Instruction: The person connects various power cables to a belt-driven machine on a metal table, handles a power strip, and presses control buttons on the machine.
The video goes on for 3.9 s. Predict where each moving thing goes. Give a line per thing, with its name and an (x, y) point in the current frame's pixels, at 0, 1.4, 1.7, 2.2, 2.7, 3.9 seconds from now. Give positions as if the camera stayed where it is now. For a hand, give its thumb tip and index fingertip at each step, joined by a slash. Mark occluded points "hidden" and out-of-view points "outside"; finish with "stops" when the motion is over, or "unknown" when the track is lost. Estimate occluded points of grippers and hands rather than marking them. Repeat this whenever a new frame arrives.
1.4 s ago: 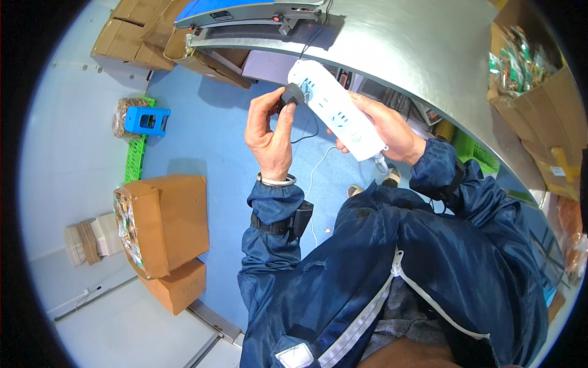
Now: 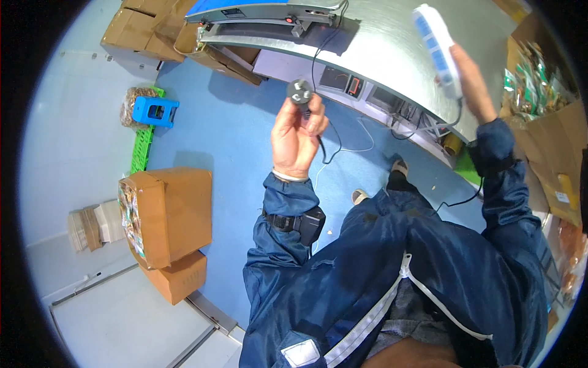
white power strip: (438, 51) (468, 59) stops
black power cord with round plug: (300, 92) (402, 28) (396, 37) (396, 25) (395, 26) (392, 31)
left hand: (291, 99)/(310, 92) (379, 26)/(391, 25) (378, 26)/(399, 24) (375, 18)/(404, 23) (376, 20)/(403, 25) (380, 26)/(393, 25)
right hand: (454, 48)/(440, 45) (401, 27)/outside (392, 30)/(376, 6) (408, 45)/outside (405, 40)/outside (402, 35)/(401, 27)

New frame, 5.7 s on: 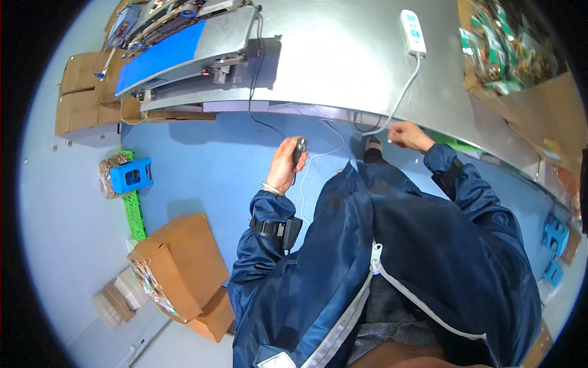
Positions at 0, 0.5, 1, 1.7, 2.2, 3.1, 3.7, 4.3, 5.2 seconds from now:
white power strip: (413, 32) (413, 32) (413, 32) (413, 32) (413, 32) (389, 26) (375, 16) (379, 18) (379, 18)
black power cord with round plug: (300, 147) (319, 189) (338, 196) (337, 201) (296, 204) (309, 138) (290, 132) (284, 135) (276, 153)
left hand: (293, 139)/(304, 141) (316, 181)/(321, 187) (335, 189)/(341, 193) (330, 197)/(341, 194) (289, 201)/(301, 197) (297, 133)/(312, 129) (277, 131)/(295, 124) (270, 136)/(289, 125) (266, 158)/(282, 156)
right hand: (390, 140)/(392, 142) (424, 209)/(421, 209) (445, 151)/(443, 149) (429, 175)/(430, 177) (389, 151)/(388, 150) (388, 44)/(396, 25) (382, 30)/(384, 12) (353, 73)/(346, 66) (254, 20)/(258, 26)

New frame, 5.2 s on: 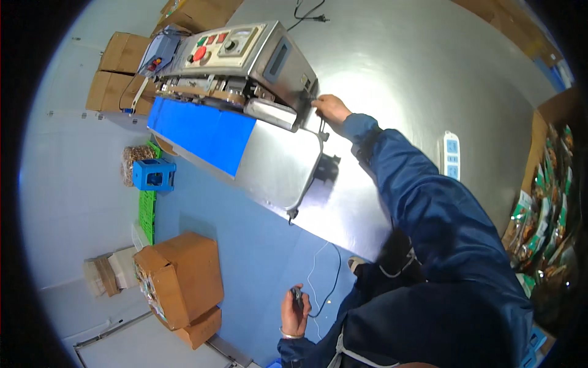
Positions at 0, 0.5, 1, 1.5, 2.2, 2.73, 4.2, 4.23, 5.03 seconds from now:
black power cord with round plug: (297, 295) (296, 279) (301, 265) (270, 295) (292, 360) outside outside outside outside
left hand: (287, 292)/(302, 286) (286, 276)/(301, 272) (293, 263)/(309, 259) (278, 298)/(282, 278) (297, 362)/(289, 355) outside outside outside outside
right hand: (312, 104)/(314, 109) (314, 109)/(319, 112) (338, 108)/(338, 115) (381, 186)/(382, 199) (301, 358)/(300, 351) (319, 358)/(318, 356) outside outside outside

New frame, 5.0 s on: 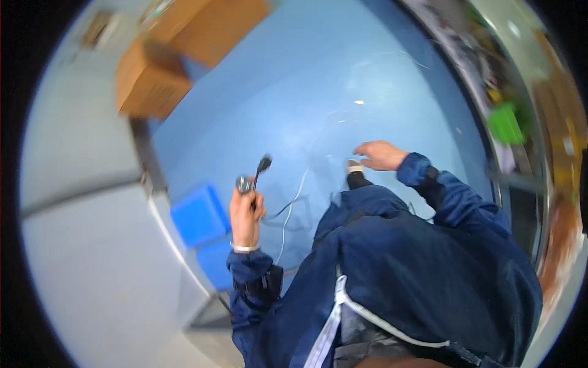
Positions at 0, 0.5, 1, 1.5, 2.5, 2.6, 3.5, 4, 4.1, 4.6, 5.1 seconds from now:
black power cord with round plug: (244, 185) (289, 200) (265, 168) (258, 95) outside outside outside hidden hidden hidden hidden
left hand: (251, 193)/(254, 181) (292, 205)/(292, 206) (273, 169)/(271, 173) (262, 98)/(260, 103) outside outside outside unknown
right hand: (367, 161)/(361, 153) (421, 238)/(422, 238) (426, 159)/(425, 157) (417, 115)/(417, 115) outside outside outside outside outside outside outside

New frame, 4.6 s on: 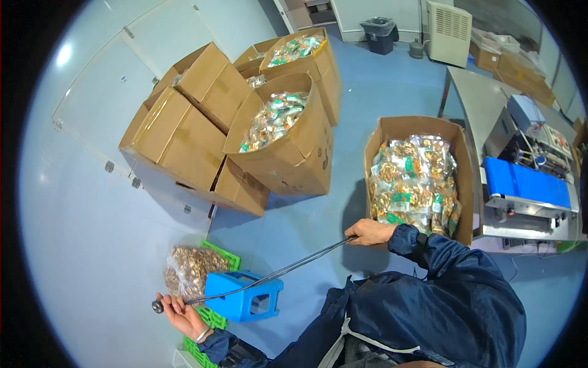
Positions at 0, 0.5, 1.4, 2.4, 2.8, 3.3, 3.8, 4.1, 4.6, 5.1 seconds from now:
black power cord with round plug: (159, 306) (183, 142) (320, 58) (340, 24) (331, 16) (322, 16) (315, 12) (312, 9) (300, 10) (308, 7)
left hand: (160, 300)/(158, 290) (183, 152)/(186, 148) (320, 65)/(323, 64) (342, 17)/(344, 18) (333, 12)/(334, 12) (324, 14)/(325, 14) (320, 15)/(319, 16) (315, 13)/(316, 14) (301, 13)/(302, 13) (310, 9)/(309, 10)
right hand: (350, 246)/(353, 242) (341, 176)/(348, 177) (383, 126)/(388, 131) (396, 50)/(400, 51) (367, 30)/(368, 30) (361, 26)/(363, 27) (323, 15)/(324, 17) (316, 11)/(318, 13) (315, 9)/(316, 10) (336, 16)/(338, 17)

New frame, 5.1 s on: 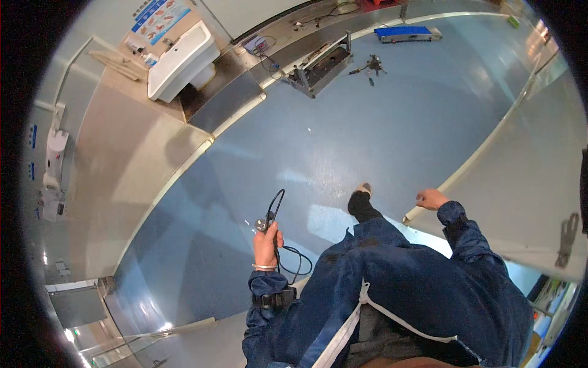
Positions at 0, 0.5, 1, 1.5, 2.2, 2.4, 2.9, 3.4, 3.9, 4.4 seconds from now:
black power cord with round plug: (263, 225) (282, 115) (316, 44) (332, 25) (323, 11) (328, 3) (329, 9) (321, 24) stops
black power cord with angular plug: (329, 14) (329, 14) (329, 14) (329, 14) (329, 14) (329, 14) (325, 30) outside outside outside
left hand: (275, 223)/(277, 229) (295, 109)/(294, 114) (326, 39)/(324, 41) (343, 21)/(342, 23) (331, 5)/(331, 7) outside/(331, 2) (332, 2)/(330, 7) (323, 17)/(321, 19) (344, 7)/(342, 9) outside
right hand: (417, 203)/(417, 197) (418, 131)/(417, 128) (439, 104)/(440, 106) (428, 36)/(426, 36) (353, 5)/(346, 4) (337, 13)/(330, 13) (326, 32)/(322, 31) outside outside outside

